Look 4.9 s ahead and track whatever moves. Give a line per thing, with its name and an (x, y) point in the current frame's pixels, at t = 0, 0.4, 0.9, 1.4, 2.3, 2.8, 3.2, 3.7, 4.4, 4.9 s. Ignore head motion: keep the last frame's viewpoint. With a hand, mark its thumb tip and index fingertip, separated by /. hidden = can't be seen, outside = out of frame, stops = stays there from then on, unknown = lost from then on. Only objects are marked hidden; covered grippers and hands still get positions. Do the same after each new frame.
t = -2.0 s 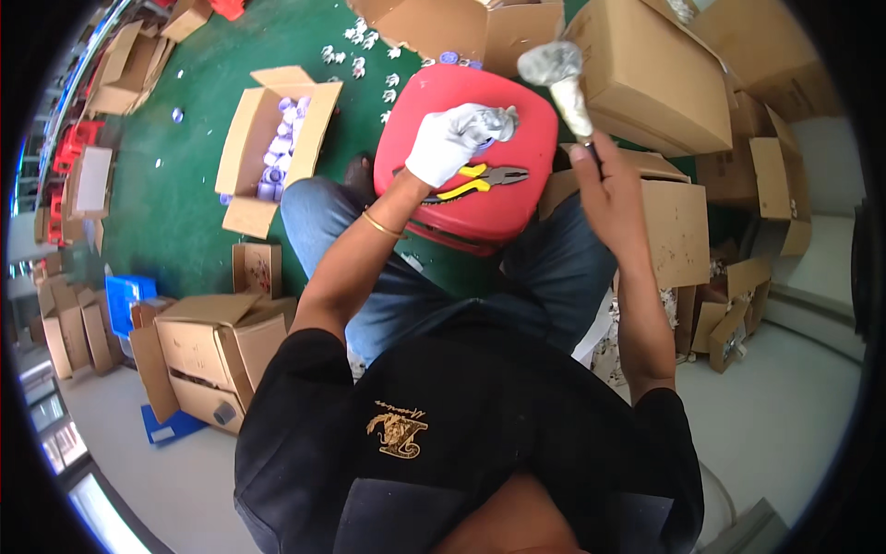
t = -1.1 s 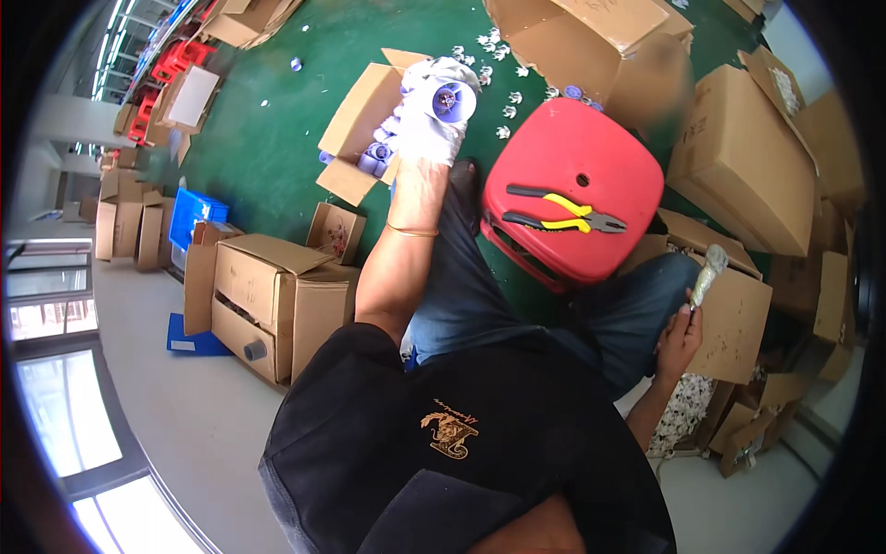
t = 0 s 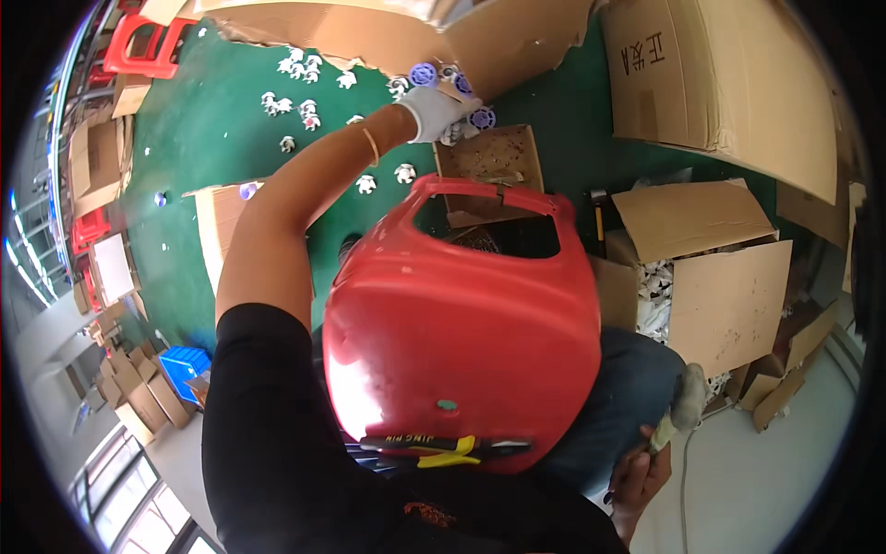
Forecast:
mallet with taped head and handle: (673, 420) (682, 415) (675, 410) (684, 397) (689, 392) (676, 404) (661, 415) (511, 471) (680, 393) (683, 387)
cloth-wrapped metal punch: (454, 127) (470, 134) (282, 123) (423, 364) (379, 361) (407, 336) (473, 351) (483, 341) (239, 314) (441, 350)
purple plastic cup housing: (482, 119) (480, 124) (270, 120) (428, 359) (446, 381) (446, 381) (464, 380) (466, 369) (469, 353) (446, 366)
left hand: (450, 120)/(474, 110) (468, 124)/(480, 114) (297, 151)/(284, 113) (421, 382)/(415, 319) (367, 376)/(387, 347) (403, 353)/(421, 326) (466, 369)/(472, 349) (486, 356)/(493, 339) (288, 335)/(274, 304) (438, 371)/(439, 322)
right hand: (647, 454)/(643, 427) (658, 447)/(651, 420) (649, 443)/(646, 417) (650, 429)/(651, 403) (652, 424)/(654, 395) unknown

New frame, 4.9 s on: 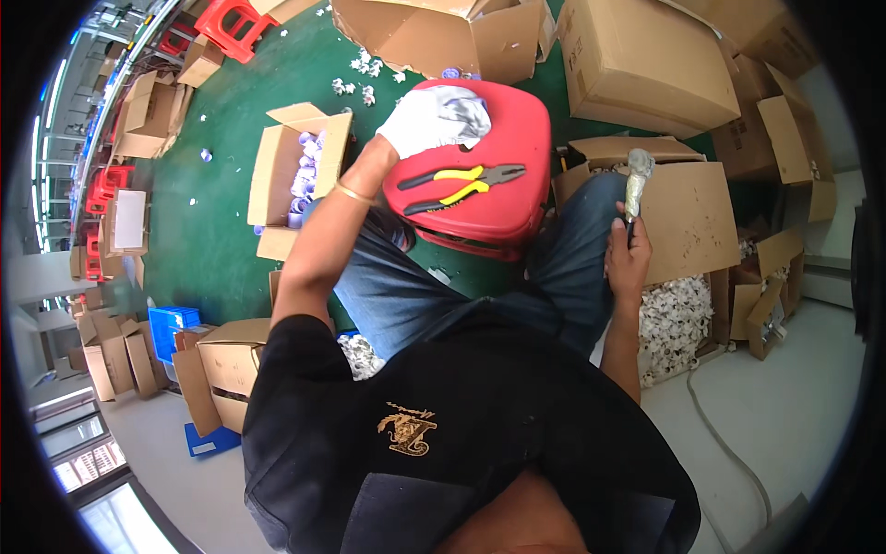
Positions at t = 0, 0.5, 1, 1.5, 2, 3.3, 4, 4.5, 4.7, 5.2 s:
mallet with taped head and handle: (635, 191) (638, 195) (638, 228) (644, 227) (639, 204) (619, 167) (622, 169) (541, 82) (501, 129) (619, 142)
cloth-wrapped metal punch: (468, 118) (295, 149) (341, 95) (474, 108) (397, 45) (420, 74) (474, 89) (488, 112) (476, 130) (392, 78)
purple plastic cup housing: (471, 122) (314, 127) hidden hidden hidden hidden hidden hidden hidden hidden
purple plastic cup housing: (471, 76) (471, 76) (471, 76) (449, 61) (416, 40) (472, 133) (472, 133) (477, 144) (458, 132) (421, 110)
left hand: (464, 136)/(469, 99) (324, 163)/(296, 124) (350, 100)/(348, 92) (473, 100)/(473, 98) (407, 52)/(410, 49) (415, 79)/(423, 65) (465, 114)/(468, 106) (479, 129)/(483, 119) (482, 136)/(488, 124) (406, 103)/(402, 86)

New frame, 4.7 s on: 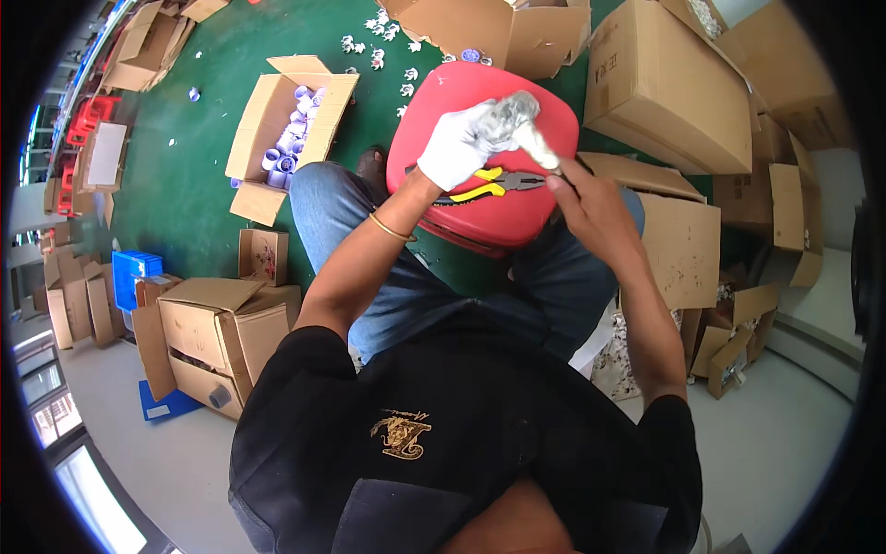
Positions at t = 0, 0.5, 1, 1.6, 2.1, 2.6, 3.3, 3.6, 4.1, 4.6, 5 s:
mallet with taped head and handle: (527, 134) (639, 171) (639, 205) (636, 234) (647, 251) (641, 219) (640, 201) (640, 197) (645, 202) (600, 171) (548, 126)
cloth-wrapped metal punch: (491, 125) (411, 49) (217, 112) (446, 57) (453, 71) (405, 34) (391, 68) (445, 57) (476, 69) (509, 111) (509, 129)
purple plastic cup housing: (477, 125) (440, 92) (262, 119) hidden hidden hidden hidden hidden hidden hidden hidden
purple plastic cup housing: (471, 55) (471, 55) (471, 55) (471, 55) (462, 64) (451, 39) (493, 135) (493, 135) (493, 135) (496, 147) (496, 146)
left hand: (497, 132)/(506, 121) (420, 80)/(420, 61) (239, 98)/(241, 96) (442, 53)/(450, 42) (448, 67)/(448, 63) (408, 50)/(411, 28) (386, 94)/(388, 71) (440, 59)/(453, 51) (473, 82)/(483, 84) (491, 124)/(493, 115) (506, 129)/(513, 118)
right hand: (580, 174)/(578, 146) (631, 215)/(624, 191) (633, 244)/(630, 222) (631, 252)/(618, 246) (638, 263)/(623, 261) (630, 250)/(620, 232) (625, 236)/(620, 219) (627, 233)/(620, 216) (630, 235)/(624, 218) (613, 222)/(606, 208) (572, 177)/(571, 157)

